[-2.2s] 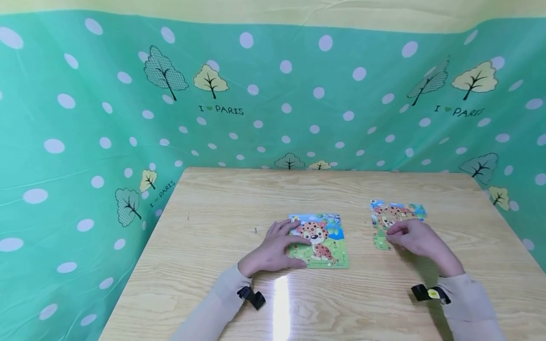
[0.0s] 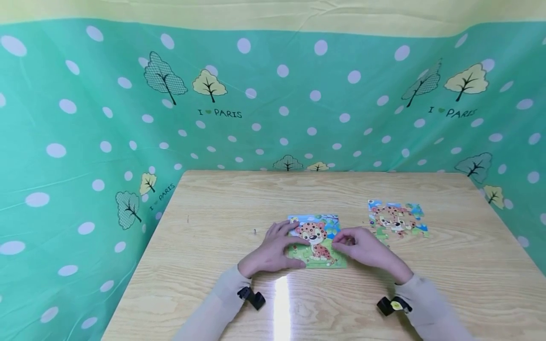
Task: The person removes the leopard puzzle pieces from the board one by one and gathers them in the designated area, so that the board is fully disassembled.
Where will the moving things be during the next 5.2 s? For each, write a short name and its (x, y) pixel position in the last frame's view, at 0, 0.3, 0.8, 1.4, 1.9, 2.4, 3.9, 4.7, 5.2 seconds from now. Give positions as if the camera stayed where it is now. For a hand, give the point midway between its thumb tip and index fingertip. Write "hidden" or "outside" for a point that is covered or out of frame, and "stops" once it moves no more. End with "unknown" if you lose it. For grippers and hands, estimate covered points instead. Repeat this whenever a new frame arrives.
leopard body puzzle piece: (320, 253) (320, 253) (316, 251) (317, 251) (317, 251) (317, 252) (320, 253) (321, 250) (334, 247)
right hand: (331, 248) (317, 249) (309, 251) (307, 249) (310, 252) (314, 259) (318, 253) (323, 246) (335, 243)

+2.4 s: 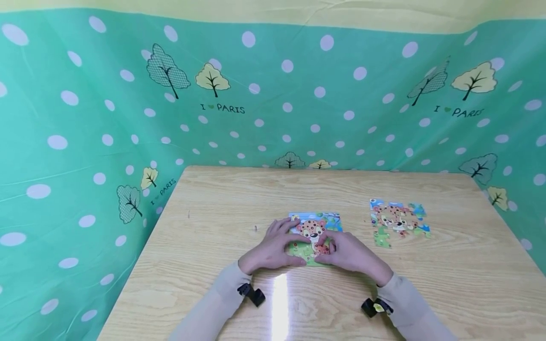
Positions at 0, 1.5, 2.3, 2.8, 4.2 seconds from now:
leopard body puzzle piece: (318, 250) (320, 251) (322, 249) (335, 246) (367, 244)
right hand: (315, 257) (319, 251) (324, 245) (336, 241) (370, 239)

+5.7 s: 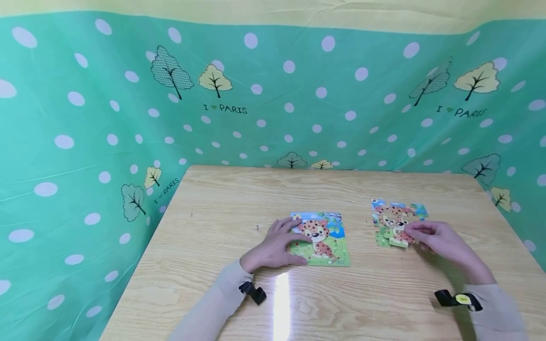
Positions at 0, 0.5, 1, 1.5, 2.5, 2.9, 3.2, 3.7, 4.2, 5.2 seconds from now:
leopard body puzzle piece: (400, 238) (411, 243) stops
right hand: (405, 232) (415, 236) (415, 235) (411, 234) (369, 234) (351, 240) (336, 245) (332, 250) (331, 247) (334, 243)

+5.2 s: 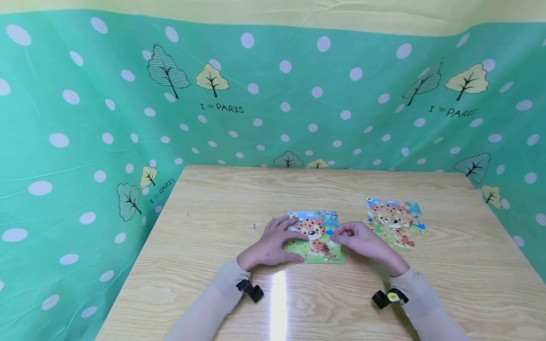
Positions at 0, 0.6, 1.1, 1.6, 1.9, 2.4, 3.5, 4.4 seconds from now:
green corner puzzle piece: (335, 252) (335, 252) (325, 256) (330, 249) (336, 242) (345, 240) (387, 240) (428, 244)
right hand: (330, 240) (330, 242) (328, 250) (332, 241) (339, 237) (349, 234) (389, 227) (426, 232)

